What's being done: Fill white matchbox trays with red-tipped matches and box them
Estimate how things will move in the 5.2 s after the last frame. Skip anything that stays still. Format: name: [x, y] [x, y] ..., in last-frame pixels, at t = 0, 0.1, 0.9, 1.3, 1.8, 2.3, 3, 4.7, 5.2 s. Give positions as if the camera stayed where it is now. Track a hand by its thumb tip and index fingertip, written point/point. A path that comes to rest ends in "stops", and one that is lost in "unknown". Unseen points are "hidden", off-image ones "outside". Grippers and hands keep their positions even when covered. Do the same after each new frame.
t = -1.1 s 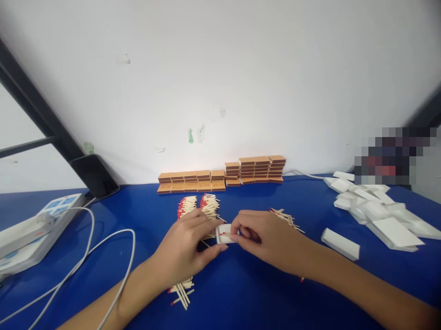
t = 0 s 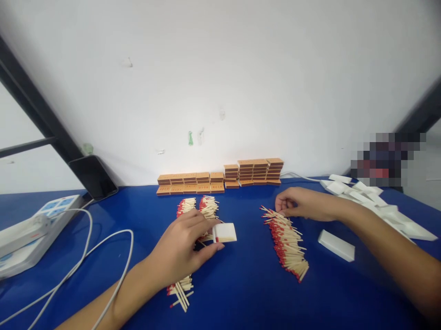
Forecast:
small bunch of red-tipped matches: hidden hidden [267, 200] [267, 207] [236, 222] [228, 237] hidden hidden hidden
right hand: [279, 215]/[283, 217] [278, 214]/[281, 215] [270, 202]/[275, 206] [269, 208]/[272, 211] [242, 219]/[247, 227] [237, 230]/[235, 235] [264, 210]/[272, 216] [267, 207]/[271, 213] [267, 205]/[273, 211]

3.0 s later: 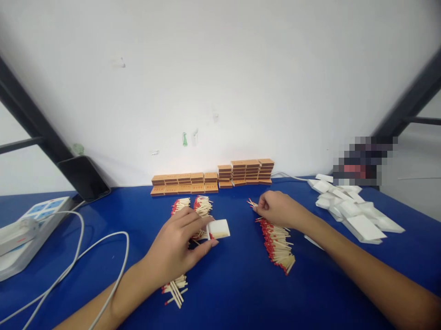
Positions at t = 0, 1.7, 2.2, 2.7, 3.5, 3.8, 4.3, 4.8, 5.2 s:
small bunch of red-tipped matches: [254, 204] [254, 207] [255, 205] [225, 233] [223, 236] hidden hidden hidden hidden
left hand: [214, 239]/[217, 219] [217, 244]/[219, 223] [217, 244]/[219, 223] [221, 248]/[224, 227] [222, 249]/[224, 228] [220, 244]/[221, 223] [218, 241]/[219, 220] [220, 244]/[220, 222] [220, 245]/[221, 224]
right hand: [255, 210]/[263, 214] [258, 206]/[262, 212] [258, 205]/[263, 210] [231, 230]/[234, 236] [227, 236]/[231, 238] [237, 213]/[237, 214] [276, 213]/[275, 215] [268, 213]/[267, 214] [260, 211]/[261, 211]

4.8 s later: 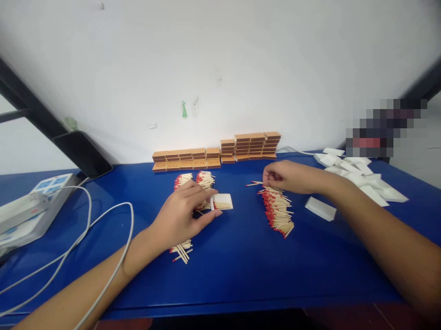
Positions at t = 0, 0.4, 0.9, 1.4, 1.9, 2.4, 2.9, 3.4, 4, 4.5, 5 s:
small bunch of red-tipped matches: [260, 183] [259, 182] [255, 182] [251, 187] [238, 183] [224, 202] [224, 206] hidden hidden hidden hidden
right hand: [269, 185]/[269, 187] [262, 184]/[263, 184] [258, 183]/[259, 185] [251, 185]/[255, 188] [240, 183]/[244, 187] [227, 203]/[229, 206] [225, 206]/[227, 208] [238, 189]/[240, 193] [279, 190]/[278, 191] [273, 189]/[274, 191] [263, 190]/[268, 191]

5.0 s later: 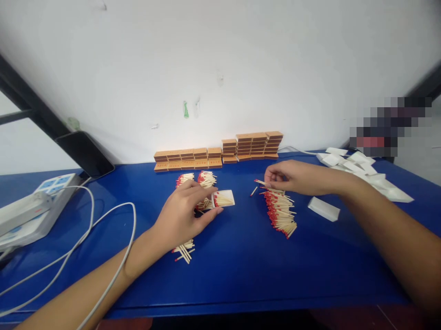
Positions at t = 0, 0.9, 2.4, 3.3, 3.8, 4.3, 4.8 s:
white matchbox tray: [223, 199] [228, 209] [226, 203] [226, 203] [227, 207] [226, 205] [226, 201]
small bunch of red-tipped matches: [263, 183] [229, 207] hidden hidden hidden hidden hidden
small bunch of red-tipped matches: hidden hidden [268, 188] [251, 183] [229, 204] hidden hidden
left hand: [221, 208]/[221, 190] [226, 219]/[229, 200] [224, 213]/[225, 194] [224, 214]/[225, 195] [226, 216]/[227, 197] [224, 214]/[226, 197] [223, 211]/[223, 193]
right hand: [266, 190]/[271, 190] [230, 210]/[236, 211] [274, 191]/[274, 190] [252, 188]/[257, 189] [232, 206]/[233, 207] [237, 203]/[242, 208] [258, 179]/[262, 180]

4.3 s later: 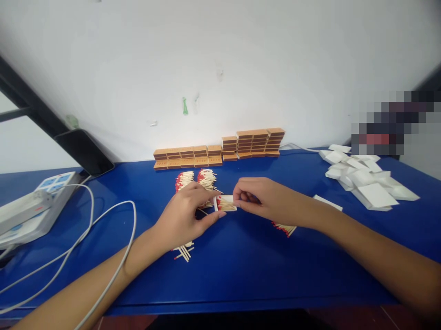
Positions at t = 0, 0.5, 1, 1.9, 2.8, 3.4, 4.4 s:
small bunch of red-tipped matches: hidden hidden hidden [263, 182] [259, 179] [255, 180] [250, 188]
right hand: [237, 202]/[241, 207] [258, 177]/[263, 178] [261, 177]/[264, 177] [261, 182]/[267, 185] [257, 177]/[265, 182] [251, 177]/[256, 181] [252, 184]/[254, 188]

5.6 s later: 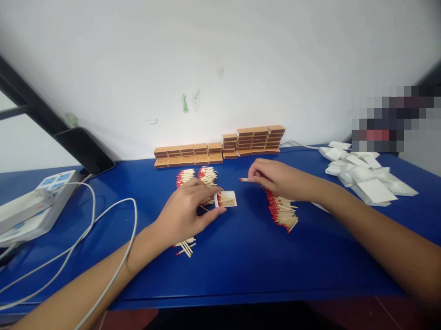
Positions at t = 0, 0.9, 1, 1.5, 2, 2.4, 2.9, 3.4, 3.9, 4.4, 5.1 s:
small bunch of red-tipped matches: [247, 180] [229, 194] [229, 192] [228, 194] [229, 193] hidden hidden hidden hidden hidden hidden
right hand: [248, 177]/[252, 182] [234, 189]/[237, 194] [233, 189]/[237, 194] [232, 192]/[235, 196] [232, 193]/[235, 196] [262, 176]/[264, 178] [278, 188]/[277, 187] [280, 186]/[283, 189] [275, 188]/[278, 187] [274, 187]/[276, 187] [269, 184]/[274, 187]

